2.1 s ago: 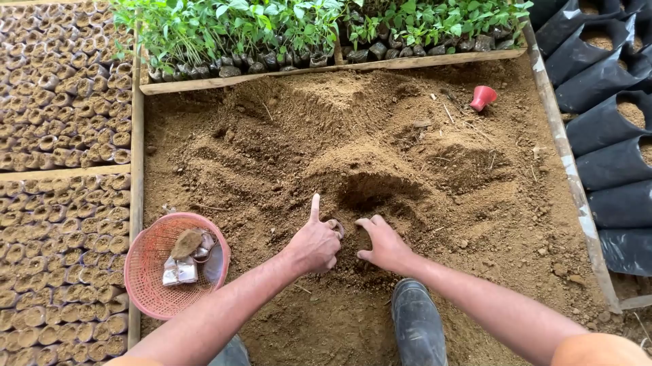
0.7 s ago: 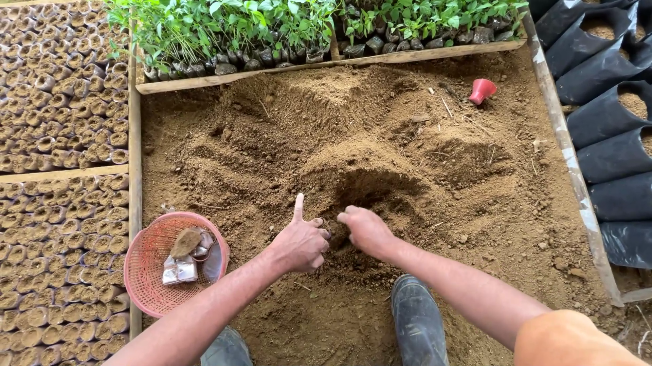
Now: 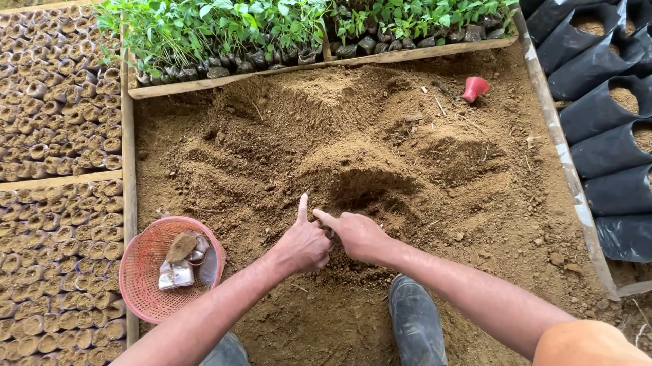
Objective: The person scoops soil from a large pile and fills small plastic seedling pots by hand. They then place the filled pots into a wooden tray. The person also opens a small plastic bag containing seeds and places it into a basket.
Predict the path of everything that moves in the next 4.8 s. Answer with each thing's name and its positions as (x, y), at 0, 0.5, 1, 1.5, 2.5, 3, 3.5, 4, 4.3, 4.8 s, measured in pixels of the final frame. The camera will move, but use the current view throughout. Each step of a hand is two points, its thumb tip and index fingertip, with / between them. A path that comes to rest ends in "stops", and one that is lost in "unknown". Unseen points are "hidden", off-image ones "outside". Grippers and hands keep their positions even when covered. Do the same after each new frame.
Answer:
small soil-filled plastic seedling pot: (323, 227) (326, 231) (320, 228) (335, 215) (332, 233) (290, 222) (325, 228) (335, 229) (336, 230) (338, 235)
left hand: (319, 250)/(317, 247) (314, 249)/(314, 252) (319, 252)/(316, 249) (306, 231)/(314, 227) (312, 211)/(342, 227) (277, 201)/(297, 213) (316, 211)/(333, 223) (333, 207)/(343, 225) (339, 211)/(345, 234) (344, 214)/(339, 240)
right hand: (353, 233)/(319, 212) (350, 238)/(339, 228) (346, 238)/(315, 212) (345, 220)/(333, 198) (354, 233)/(325, 228) (348, 238)/(337, 235) (347, 212)/(337, 205) (352, 229)/(326, 221) (343, 234)/(343, 232) (343, 241)/(346, 235)

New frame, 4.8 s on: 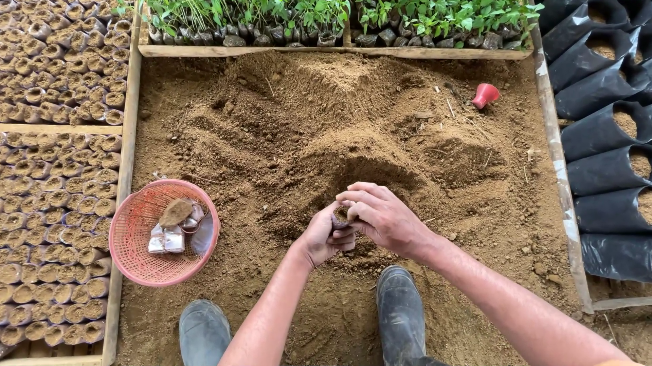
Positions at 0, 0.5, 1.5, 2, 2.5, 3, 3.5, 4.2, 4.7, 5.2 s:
small soil-filled plastic seedling pot: (341, 217) (334, 214) (314, 204) (336, 206) (340, 207) (342, 206) (342, 204) (341, 204) (334, 204) (298, 194)
left hand: (349, 198)/(341, 223) (340, 192)/(341, 214) (315, 190)/(321, 201) (334, 191)/(345, 205) (341, 190)/(346, 203) (345, 189)/(349, 211) (347, 190)/(349, 210) (342, 189)/(346, 207) (340, 185)/(341, 201) (300, 178)/(307, 186)
right hand: (347, 223)/(351, 218) (360, 218)/(331, 207) (368, 189)/(357, 186) (360, 207)/(339, 181) (361, 217)/(335, 195) (354, 212)/(341, 203) (348, 214)/(349, 209) (347, 214)/(353, 212) (348, 208)/(344, 200) (347, 215)/(341, 215)

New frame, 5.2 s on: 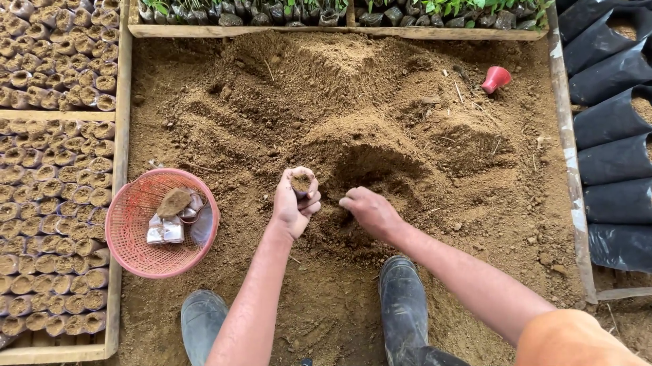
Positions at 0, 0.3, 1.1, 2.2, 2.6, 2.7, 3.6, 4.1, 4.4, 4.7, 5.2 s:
small soil-filled plastic seedling pot: (301, 185) (319, 190) (341, 197) (344, 202) (344, 200) (343, 199) (344, 201) (344, 200) (332, 198) (311, 189) (319, 191)
left hand: (303, 169)/(310, 177) (319, 177)/(327, 185) (339, 178)/(349, 196) (353, 187)/(349, 208) (348, 185)/(345, 202) (348, 185)/(344, 203) (349, 184)/(348, 201) (346, 183)/(349, 200) (334, 183)/(341, 192) (311, 174)/(320, 181) (314, 178)/(323, 188)
right hand: (351, 206)/(345, 206) (371, 179)/(363, 176) (370, 205)/(340, 180) (356, 211)/(345, 204) (347, 213)/(348, 205) (347, 210)/(348, 206) (350, 201)/(344, 195) (391, 152)/(389, 155) (433, 151)/(442, 138) (354, 224)/(343, 201) (375, 187)/(369, 179)

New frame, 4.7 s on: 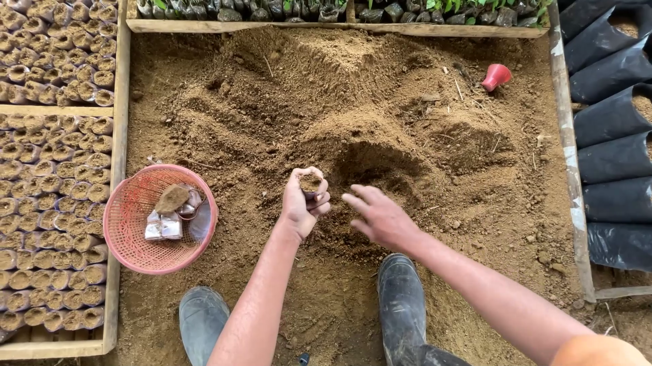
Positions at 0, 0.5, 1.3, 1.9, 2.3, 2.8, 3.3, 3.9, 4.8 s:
small soil-filled plastic seedling pot: (310, 185) (317, 186) (338, 192) (328, 189) (336, 194) stops
left hand: (310, 170)/(319, 177) (313, 174)/(322, 184) (335, 179)/(341, 191) (325, 178)/(332, 190) (334, 178)/(344, 190) (337, 182)/(347, 188) (339, 181)/(349, 187) (335, 182)/(343, 188) (336, 181)/(343, 189)
right hand: (353, 221)/(342, 197) (374, 184)/(369, 176) (378, 181)/(385, 198) (389, 187)/(378, 173) (377, 199)/(331, 181) (364, 205)/(325, 195) (368, 206)/(327, 192) (372, 203)/(330, 191) (368, 208)/(322, 193)

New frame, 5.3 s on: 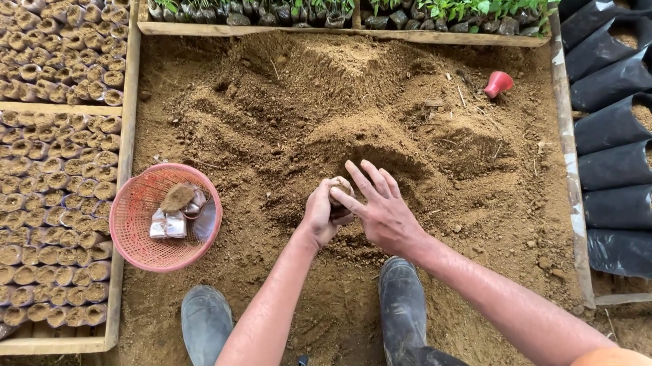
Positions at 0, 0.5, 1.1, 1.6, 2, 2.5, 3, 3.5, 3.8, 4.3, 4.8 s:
small soil-filled plastic seedling pot: (340, 196) (338, 198) (340, 199) (346, 202) (349, 209) (380, 190) (352, 200) (346, 193) (338, 202) (107, 298) (10, 336)
left hand: (337, 178)/(344, 191) (336, 186)/(345, 195) (338, 182)/(347, 194) (334, 178)/(346, 194) (335, 177)/(359, 195) (341, 193)/(346, 189) (353, 195)/(351, 187) (338, 187)/(343, 179) (332, 193)/(340, 199) (86, 309)/(133, 299) outside
right hand: (372, 207)/(329, 191) (369, 208)/(331, 185) (363, 212)/(327, 193) (342, 217)/(337, 190) (344, 219)/(342, 198) (373, 196)/(376, 188) (343, 213)/(346, 186) (336, 201)/(333, 173) (322, 212)/(322, 188) (80, 354)/(35, 321) outside

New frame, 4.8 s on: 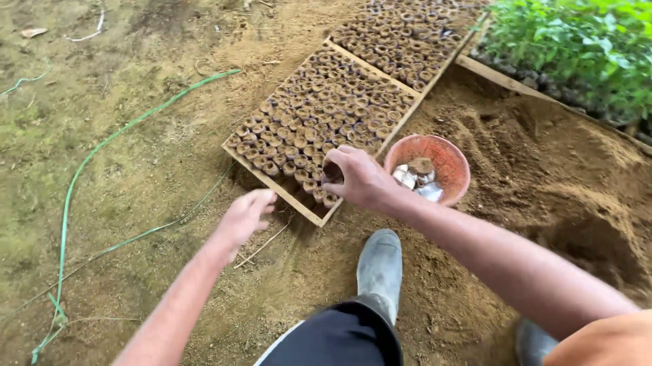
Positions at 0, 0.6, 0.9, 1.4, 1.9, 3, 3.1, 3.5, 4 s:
small soil-filled plastic seedling pot: (333, 173) (284, 181) (279, 185) (271, 188) (278, 184) (278, 182) (278, 182) (278, 182) hidden
left hand: (272, 193)/(275, 196) (271, 187)/(271, 187) (273, 178)/(273, 181) (276, 182)/(277, 186) (278, 179)/(275, 182) (275, 178)/(269, 179) (278, 179)/(271, 178) (391, 155)/(387, 159) (532, 169)/(514, 169)
right hand: (326, 189)/(327, 166) (292, 190)/(283, 178) (289, 187)/(278, 184) (285, 183)/(275, 186) (288, 174)/(279, 170) (292, 211)/(287, 197) (310, 220)/(299, 205) (596, 234)/(591, 231) (592, 235)/(588, 230)

